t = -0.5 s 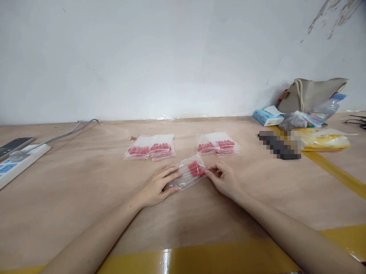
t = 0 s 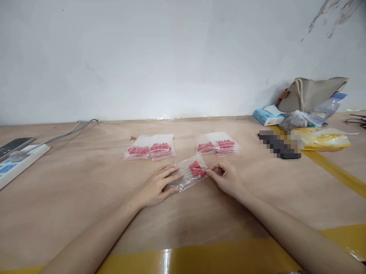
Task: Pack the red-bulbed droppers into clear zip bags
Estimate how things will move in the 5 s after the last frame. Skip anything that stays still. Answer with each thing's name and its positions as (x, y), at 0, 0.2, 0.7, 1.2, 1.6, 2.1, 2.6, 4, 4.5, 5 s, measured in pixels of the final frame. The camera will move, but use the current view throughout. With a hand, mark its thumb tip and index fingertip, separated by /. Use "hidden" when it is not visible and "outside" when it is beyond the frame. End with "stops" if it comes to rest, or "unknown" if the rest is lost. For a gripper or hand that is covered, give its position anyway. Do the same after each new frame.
clear zip bag of red-bulbed droppers: (190, 172) (190, 172) (191, 172) (190, 173) (190, 173) (191, 172) (193, 172) (188, 161) stops
left hand: (177, 189)/(184, 176) (178, 189)/(185, 180) (177, 189)/(184, 175) (177, 190)/(184, 175) (178, 192)/(184, 175) (177, 190)/(183, 174) (175, 189)/(180, 169) (186, 180)/(187, 170) (178, 175)/(185, 173) (180, 174)/(182, 174)
right hand: (208, 170)/(210, 173) (207, 170)/(209, 173) (208, 171)/(211, 173) (206, 176)/(209, 169) (206, 178)/(207, 169) (208, 177)/(205, 167) (207, 174)/(208, 163) (195, 172)/(192, 170) (205, 177)/(200, 172) (208, 171)/(205, 173)

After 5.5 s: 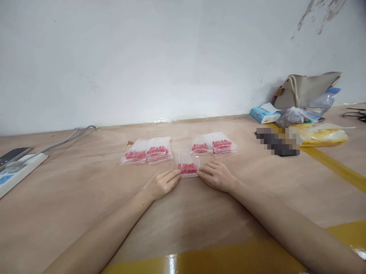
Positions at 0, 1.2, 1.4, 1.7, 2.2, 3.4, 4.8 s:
clear zip bag of red-bulbed droppers: (186, 165) (186, 166) (186, 166) (187, 165) (187, 148) (183, 143) (183, 143)
clear zip bag of red-bulbed droppers: (200, 145) (200, 145) (200, 145) (199, 144) (204, 130) (192, 168) (192, 171)
left hand: (179, 179)/(182, 178) (180, 180)/(183, 180) (179, 179)/(182, 179) (185, 179)/(190, 170) (186, 154)/(189, 152) (182, 184)/(186, 184) (184, 186)/(181, 190)
right hand: (201, 174)/(198, 175) (203, 172)/(202, 173) (202, 173)/(207, 174) (206, 159)/(201, 150) (210, 132)/(210, 132) (213, 178)/(211, 179) (207, 181)/(206, 176)

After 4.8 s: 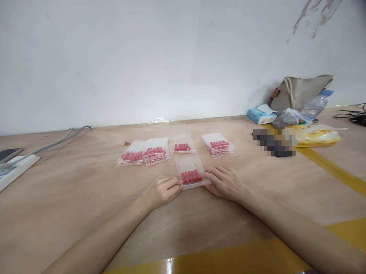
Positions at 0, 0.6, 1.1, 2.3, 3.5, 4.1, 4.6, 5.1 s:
clear zip bag of red-bulbed droppers: (190, 172) (201, 139) (195, 148) stops
clear zip bag of red-bulbed droppers: (218, 142) (216, 142) (215, 142) (189, 169) (187, 169) (189, 171) (205, 135) (198, 141)
left hand: (182, 187)/(179, 191) (181, 181)/(186, 175) (180, 182)/(185, 176) (178, 183)/(183, 182) (178, 184)/(182, 184) (180, 185)/(184, 184) (180, 181)/(184, 170) (179, 182)/(184, 174)
right hand: (205, 182)/(204, 177) (211, 143)/(206, 138) (211, 154)/(209, 141) (204, 177)/(199, 176) (197, 178)/(199, 181) (201, 178)/(193, 173) (215, 142)/(210, 136) (214, 154)/(212, 143)

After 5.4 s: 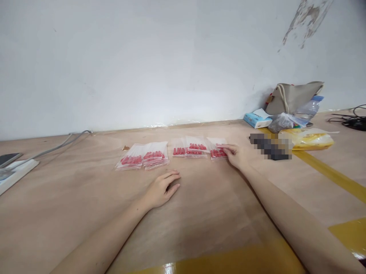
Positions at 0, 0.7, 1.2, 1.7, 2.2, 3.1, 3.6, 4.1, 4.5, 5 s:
clear zip bag of red-bulbed droppers: (219, 146) (185, 177) (186, 179) (188, 178) (188, 178) (189, 180) (215, 172) (206, 144) (216, 148) (216, 148)
clear zip bag of red-bulbed droppers: hidden (218, 152) (218, 152) (218, 152) (218, 152) (218, 152) (218, 152) (218, 152) (219, 155) (229, 162)
left hand: (178, 185)/(183, 177) (181, 190)/(188, 183) (184, 198)/(187, 189) (179, 191)/(183, 191) (181, 192)/(185, 191) (181, 192)/(181, 194) (179, 185)/(183, 176) stops
right hand: (225, 148)/(220, 144) (198, 186)/(188, 181) (205, 183)/(200, 182) (203, 185)/(203, 186) (188, 190)/(189, 192) (202, 189)/(209, 184) (229, 164)/(222, 163) (216, 145)/(212, 142) (226, 159)/(224, 151) (236, 157)/(231, 157)

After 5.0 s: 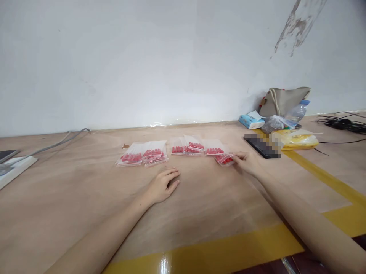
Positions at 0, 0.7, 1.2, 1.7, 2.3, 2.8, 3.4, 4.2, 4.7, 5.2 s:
clear zip bag of red-bulbed droppers: (225, 159) (221, 174) (206, 172) (189, 172) (185, 171) (187, 173) (187, 171) stops
left hand: (178, 181)/(182, 174) (180, 182)/(184, 174) (200, 189)/(201, 175) (182, 188)/(182, 192) (180, 187)/(179, 191) (182, 192)/(182, 186) (176, 186)/(182, 183) (174, 183)/(177, 183) (175, 183)/(177, 183) (175, 183)/(175, 186)
right hand: (232, 155)/(227, 156) (229, 174)/(224, 172) (215, 187)/(208, 173) (196, 185)/(187, 176) (189, 181)/(183, 177) (199, 185)/(192, 175) (201, 187)/(196, 182) (204, 178)/(201, 179) (181, 182)/(182, 185) (195, 179)/(192, 180)

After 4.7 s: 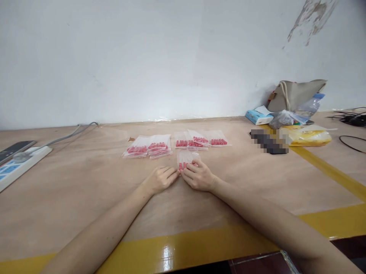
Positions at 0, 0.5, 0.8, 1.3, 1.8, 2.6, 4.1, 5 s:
clear zip bag of red-bulbed droppers: (182, 141) (182, 141) (182, 141) (182, 141) (182, 141) (181, 138) (194, 141) (194, 141)
clear zip bag of red-bulbed droppers: (187, 161) (188, 163) (189, 163) (192, 168) (215, 133) (225, 136) stops
clear zip bag of red-bulbed droppers: (158, 144) (158, 144) (158, 144) (158, 144) (158, 144) (157, 142) (177, 148) (175, 148)
left hand: (178, 175)/(180, 175) (178, 175)/(178, 177) (179, 175)/(177, 178) (180, 178)/(183, 171) (173, 168)/(175, 163) (170, 153)/(168, 151) (169, 158)/(172, 157) (170, 157)/(172, 158)
right hand: (184, 174)/(185, 177) (198, 171)/(195, 173) (206, 169)/(207, 171) (204, 171)/(193, 166) (223, 137)/(217, 132) (176, 150)/(174, 146) (191, 152)/(187, 153) (180, 154)/(178, 156)

